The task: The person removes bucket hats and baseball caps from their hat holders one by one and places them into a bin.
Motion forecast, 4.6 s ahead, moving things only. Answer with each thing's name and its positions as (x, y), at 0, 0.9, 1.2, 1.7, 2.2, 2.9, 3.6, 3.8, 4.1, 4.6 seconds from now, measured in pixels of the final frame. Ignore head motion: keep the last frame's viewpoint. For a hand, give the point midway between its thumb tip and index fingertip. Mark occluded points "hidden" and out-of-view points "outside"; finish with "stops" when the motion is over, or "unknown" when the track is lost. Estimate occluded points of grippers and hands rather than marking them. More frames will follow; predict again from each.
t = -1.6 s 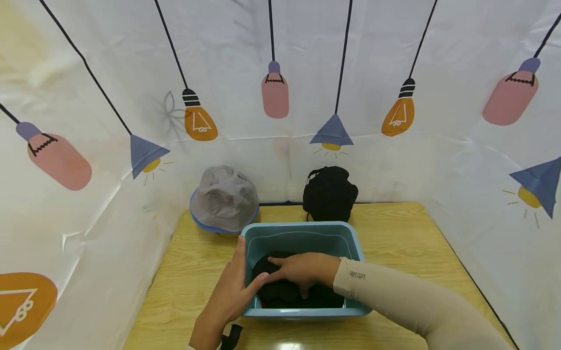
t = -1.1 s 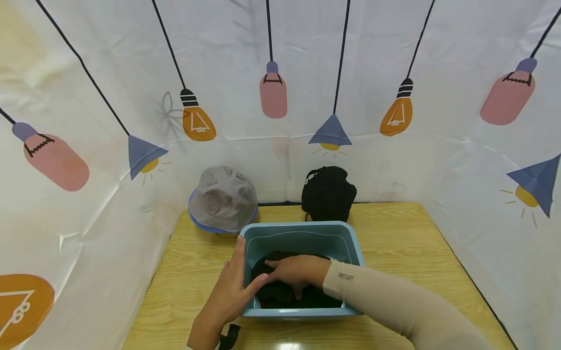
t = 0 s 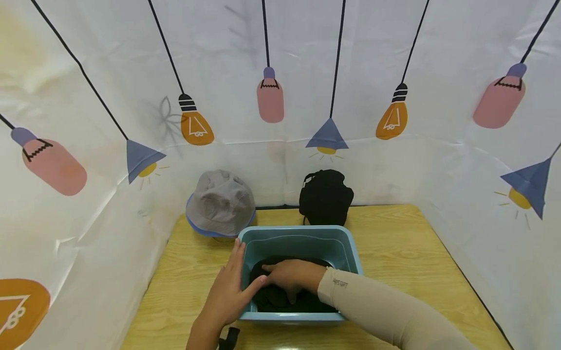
right hand: (275, 299) (267, 294) (262, 276) (271, 251) (288, 215) (315, 189) (323, 185) (324, 184) (328, 184) (332, 184)

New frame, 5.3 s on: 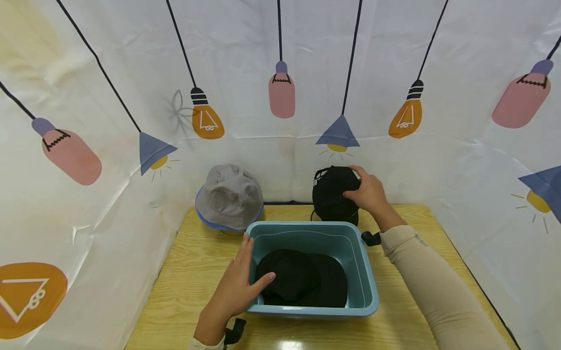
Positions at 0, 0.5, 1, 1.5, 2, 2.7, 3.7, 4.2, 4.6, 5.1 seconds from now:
black baseball cap with white logo: (336, 195) (338, 195) (342, 196) (344, 193) (348, 188) (354, 181) (343, 193) (331, 206) (325, 216) (318, 229)
right hand: (350, 179) (353, 177) (355, 171) (357, 163) (361, 158) (368, 149) (351, 156) (338, 173) (328, 185) (316, 201)

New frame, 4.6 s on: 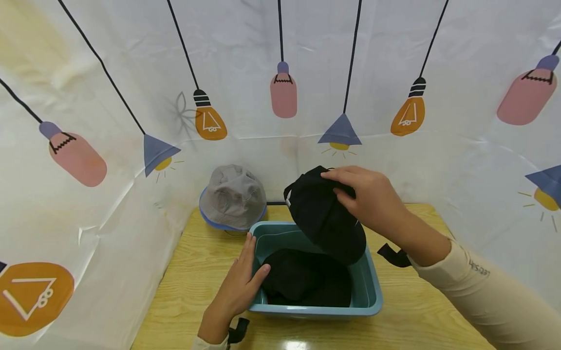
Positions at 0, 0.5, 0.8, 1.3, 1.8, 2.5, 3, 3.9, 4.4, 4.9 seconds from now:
black baseball cap with white logo: (325, 215) (319, 228) (313, 240) (312, 257) (308, 264) (305, 271) (303, 273) (303, 277) stops
right hand: (330, 184) (318, 200) (313, 210) (307, 229) (302, 242) (297, 256) (292, 263) (289, 278) (290, 286) (289, 287)

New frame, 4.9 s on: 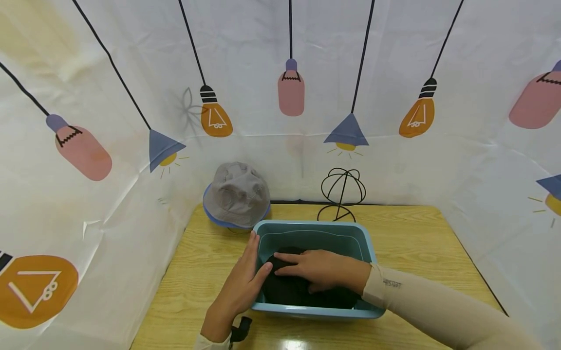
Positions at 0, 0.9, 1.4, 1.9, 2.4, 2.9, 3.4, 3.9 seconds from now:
black baseball cap with white logo: (307, 281) (307, 283) (306, 284) (307, 284) (307, 284) (307, 284) (308, 279) (311, 269)
right hand: (292, 288) (287, 293) (286, 294) (287, 294) (287, 293) (283, 287) (289, 277) (307, 261)

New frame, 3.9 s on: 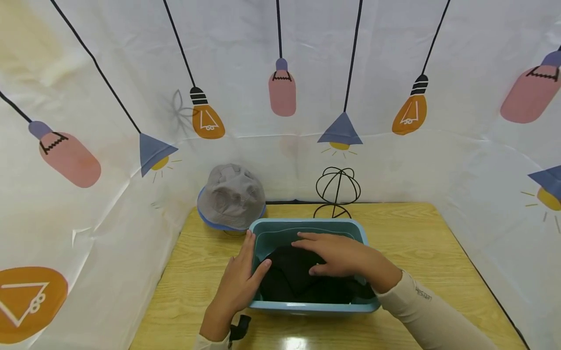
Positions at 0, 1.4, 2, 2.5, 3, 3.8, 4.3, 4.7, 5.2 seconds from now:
right hand: (302, 262) (351, 242) (347, 248) stops

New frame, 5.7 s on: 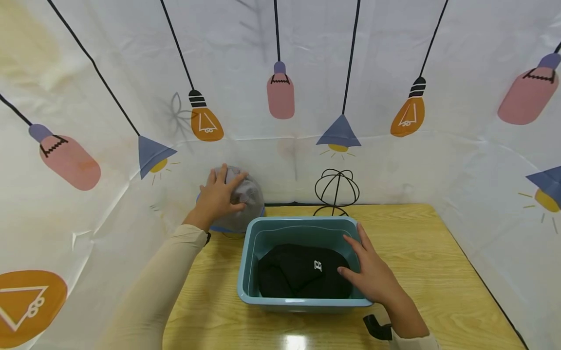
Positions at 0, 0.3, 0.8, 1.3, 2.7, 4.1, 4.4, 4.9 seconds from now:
gray bucket hat: (236, 197) (236, 198) (236, 199) (238, 199) (249, 188) (291, 229) (289, 237) (296, 252)
left hand: (245, 189) (243, 189) (239, 187) (234, 180) (234, 152) (272, 183) (277, 193) (288, 207)
right hand: (343, 254) (344, 253) (344, 254) (344, 254) (345, 254) (345, 254) (345, 253) (351, 245)

